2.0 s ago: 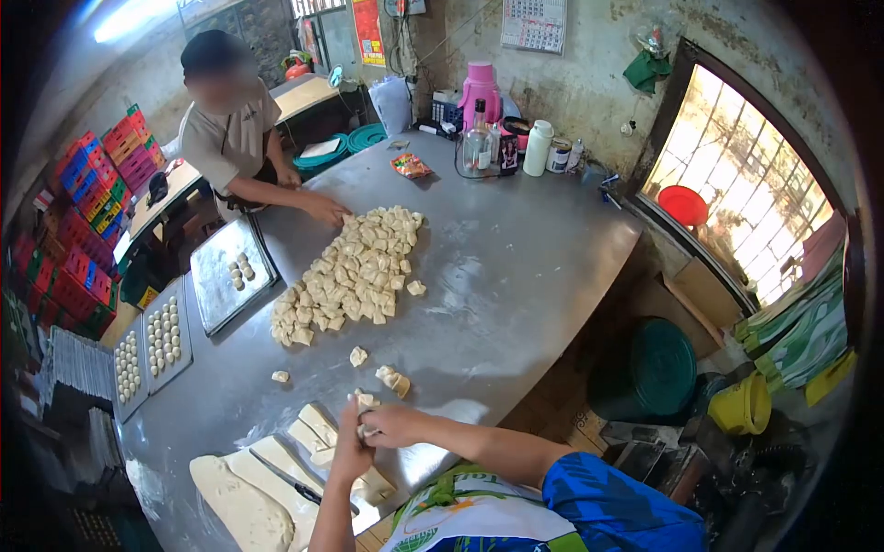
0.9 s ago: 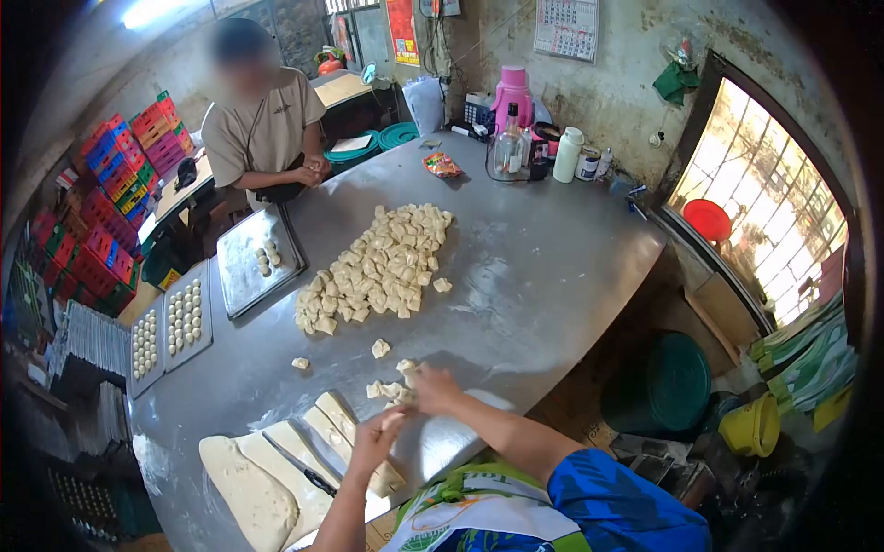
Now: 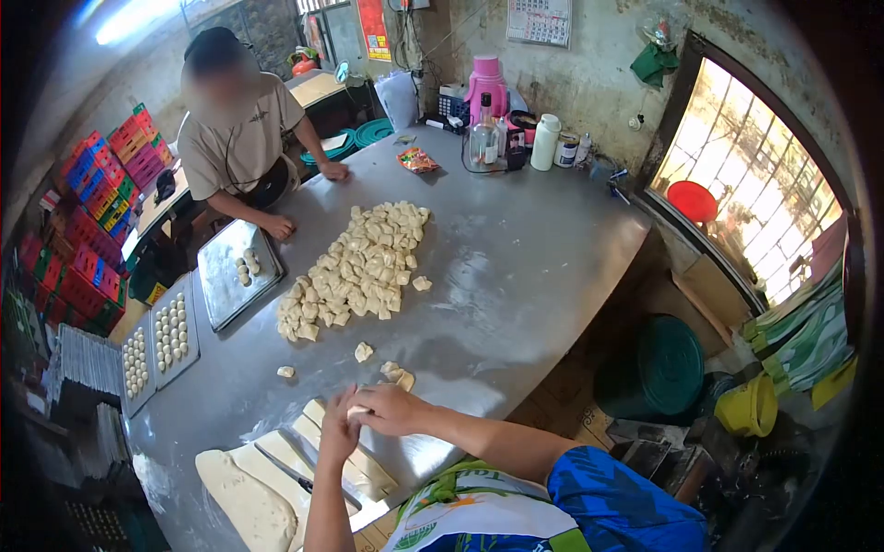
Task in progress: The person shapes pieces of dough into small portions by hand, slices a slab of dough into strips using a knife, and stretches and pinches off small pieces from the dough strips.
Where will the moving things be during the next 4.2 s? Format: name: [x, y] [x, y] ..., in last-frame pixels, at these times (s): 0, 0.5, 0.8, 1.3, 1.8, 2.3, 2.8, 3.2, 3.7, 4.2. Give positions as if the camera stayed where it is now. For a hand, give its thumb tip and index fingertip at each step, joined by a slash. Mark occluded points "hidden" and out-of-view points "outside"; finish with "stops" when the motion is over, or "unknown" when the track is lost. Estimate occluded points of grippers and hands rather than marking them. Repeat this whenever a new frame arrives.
dough strip: [355, 414] [364, 420] [373, 424] [355, 417] [367, 419] [385, 430] [382, 403] hidden hidden hidden
dough strip: [362, 457] [362, 457] [362, 457] [362, 457] [362, 457] [362, 457] [362, 457] [362, 457] [362, 457] [340, 438]
bunch of small dough pieces: [395, 377] [395, 377] [395, 377] [395, 377] [395, 377] [395, 377] [395, 377] [341, 373] hidden hidden
left hand: [357, 422]/[354, 396] [372, 423]/[377, 426] [381, 423]/[387, 421] [353, 411]/[352, 391] [384, 429]/[384, 410] [385, 429]/[388, 409] [385, 415]/[385, 402] [349, 418]/[335, 408] [285, 370]/[296, 365] [327, 459]/[309, 443]
right hand: [356, 419]/[360, 410] [362, 396]/[371, 395] [370, 412]/[378, 415] [355, 410]/[358, 398] [382, 395]/[385, 386] [386, 398]/[389, 386] [370, 413]/[372, 402] [397, 406]/[392, 369] [297, 366]/[286, 348] [339, 448]/[340, 436]

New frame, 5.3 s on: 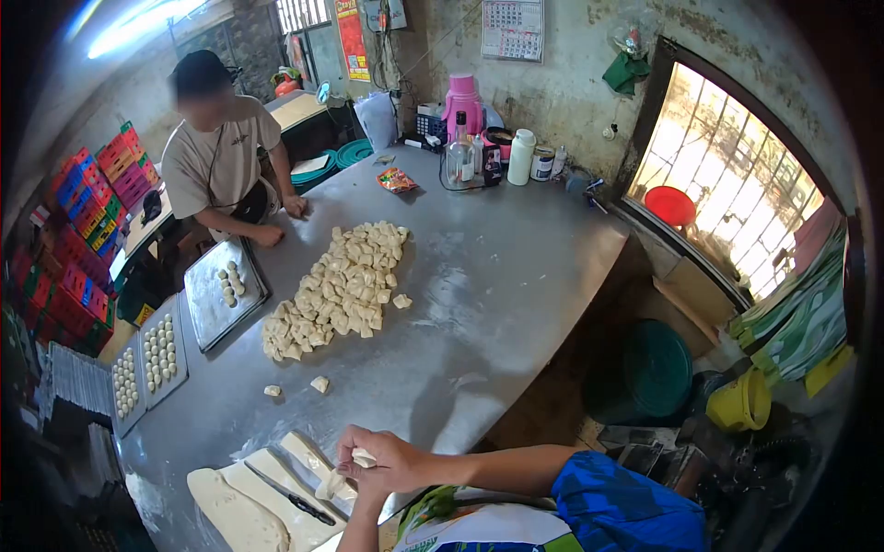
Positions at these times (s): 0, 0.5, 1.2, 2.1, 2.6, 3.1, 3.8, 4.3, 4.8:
dough strip: [343, 476] [390, 452] [347, 472] [379, 451] [371, 453] [336, 474] [337, 472] [328, 477] [323, 475]
left hand: [404, 459]/[385, 434] [356, 421]/[345, 397] [381, 443]/[383, 439] [367, 414]/[363, 400] [362, 426]/[364, 421] [377, 444]/[383, 437] [377, 450]/[381, 437] [371, 440]/[366, 419] [367, 436]/[370, 422]
right hand: [346, 484]/[345, 480] [339, 416]/[343, 400] [383, 411]/[386, 401] [373, 438]/[363, 422] [365, 407]/[367, 391] [376, 420]/[371, 405] [384, 414]/[389, 402] [361, 417]/[368, 404] [352, 429]/[358, 419]

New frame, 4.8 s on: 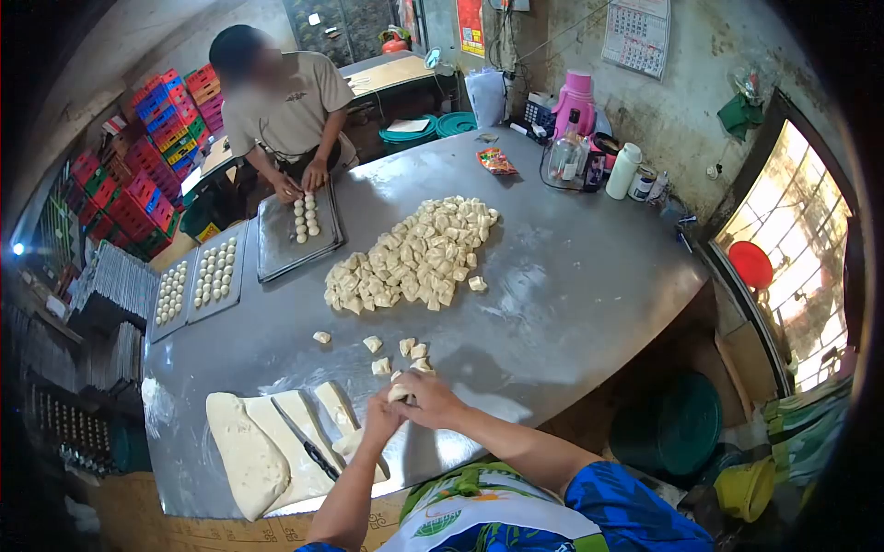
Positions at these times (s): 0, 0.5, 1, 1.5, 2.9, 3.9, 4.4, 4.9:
dough strip: [354, 439] [347, 439] [351, 441] [355, 437] [393, 412] [385, 404] [391, 409] [391, 399]
left hand: [407, 409]/[414, 396] [394, 411]/[396, 392] [394, 415]/[393, 387] [401, 412]/[411, 392] [398, 429]/[400, 416] [396, 413]/[400, 413] [393, 405]/[396, 393] [396, 417]/[401, 399]
right hand: [395, 400]/[404, 390] [390, 428]/[391, 411] [405, 408]/[413, 399] [396, 395]/[397, 384] [392, 409]/[397, 395] [378, 400]/[390, 391] [399, 412]/[399, 397] [387, 407]/[389, 392]

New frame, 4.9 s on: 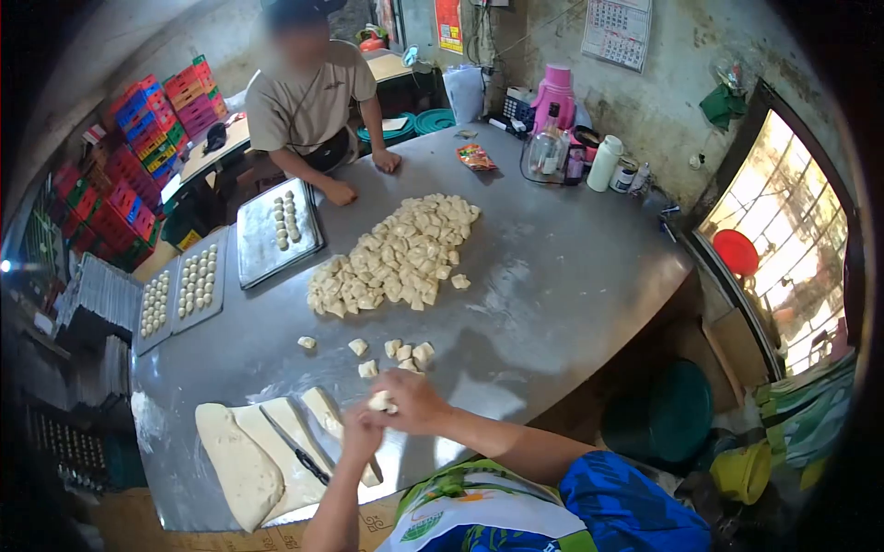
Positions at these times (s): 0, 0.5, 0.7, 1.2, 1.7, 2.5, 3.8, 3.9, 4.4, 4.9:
dough strip: [380, 403] [374, 408] [354, 424] [373, 395] hidden hidden hidden hidden hidden hidden
dough strip: [331, 421] [331, 421] [331, 421] [331, 421] [331, 421] [331, 421] [302, 461] [297, 474] [321, 435] [283, 438]
bunch of small dough pieces: [402, 357] [402, 357] [402, 357] [402, 357] [402, 357] [405, 234] hidden hidden hidden hidden
left hand: [385, 421]/[390, 402] [373, 404]/[378, 385] [395, 409]/[397, 390] [377, 397]/[381, 383] [366, 422]/[357, 394] [384, 297]/[372, 276] [303, 452]/[310, 432] [327, 450]/[321, 434] [320, 434]/[315, 418] [408, 437]/[409, 419]
right hand: [376, 412]/[377, 396] [374, 409]/[376, 395] [387, 390]/[394, 373] [367, 396]/[379, 392] [413, 415]/[420, 376] [403, 262]/[423, 222] [326, 412]/[327, 400] [322, 437]/[317, 427] [418, 393]/[415, 383] [323, 457]/[323, 446]

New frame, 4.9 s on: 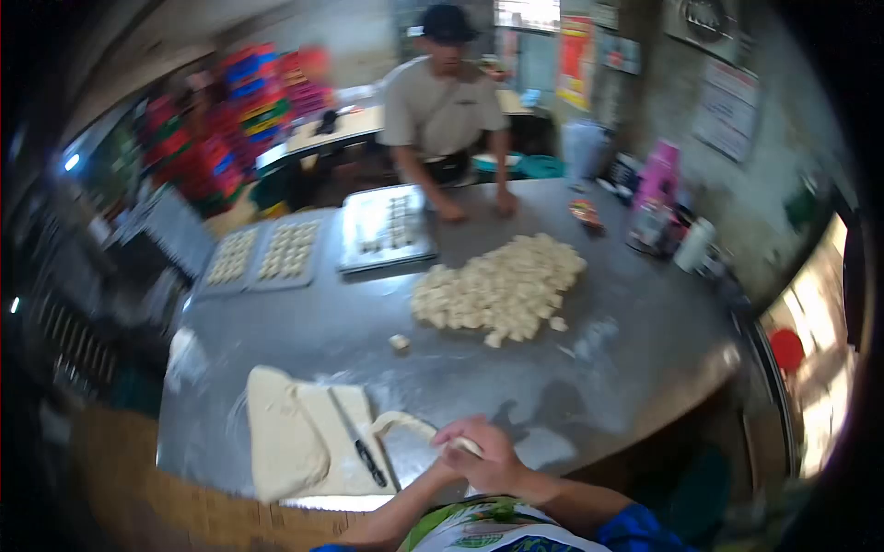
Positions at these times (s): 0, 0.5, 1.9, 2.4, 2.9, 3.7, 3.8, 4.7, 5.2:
dough strip: [412, 425] [442, 424] [439, 428] [471, 436] [433, 426] [427, 425] stops
left hand: [490, 453]/[496, 436] [477, 414]/[489, 397] [472, 432]/[484, 409] [496, 457]/[509, 442] [474, 429]/[483, 419] [478, 430]/[487, 417] [467, 451]/[476, 440] [469, 423]/[475, 401] [467, 455]/[487, 430]
right hand: [440, 451]/[442, 441] [489, 409]/[493, 397] [473, 433]/[473, 421] [495, 420]/[504, 418] [470, 428]/[472, 416] [475, 418]/[477, 404] [490, 419]/[495, 407] [468, 429]/[472, 413] [483, 415]/[490, 408]

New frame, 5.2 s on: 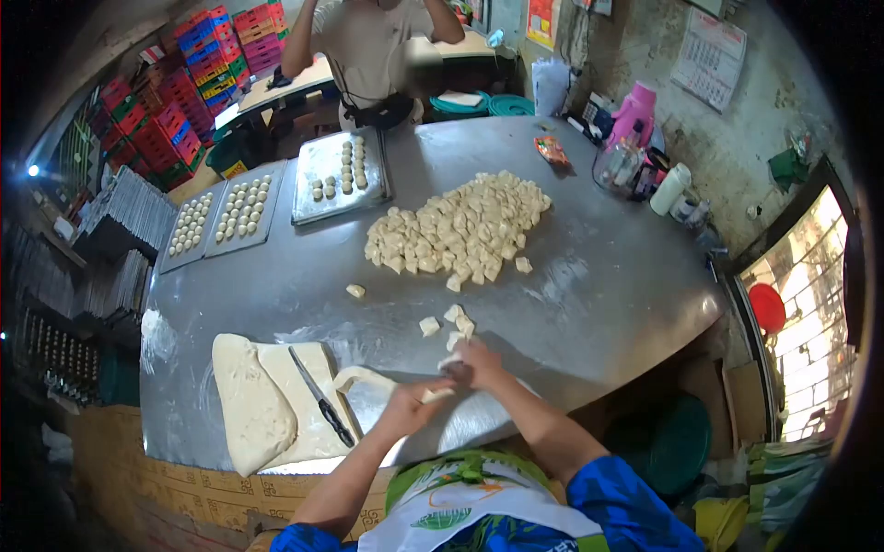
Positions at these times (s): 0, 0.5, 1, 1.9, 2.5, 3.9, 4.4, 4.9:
dough strip: [373, 378] [357, 373] [347, 378] [355, 398] [424, 391] [427, 396] [416, 377] [382, 441]
left hand: [429, 410]/[447, 382] [408, 390]/[421, 363] [405, 373]/[403, 338] [413, 399]/[425, 378] [420, 398]/[430, 378] [426, 398]/[436, 381] [411, 391]/[416, 389] [400, 447]/[392, 449]
right hand: [445, 364]/[452, 357] [410, 352]/[420, 337] [396, 379]/[396, 361] [428, 351]/[437, 347] [428, 368]/[445, 365] [443, 364]/[449, 353] [417, 367]/[420, 350] [466, 450]/[455, 439]

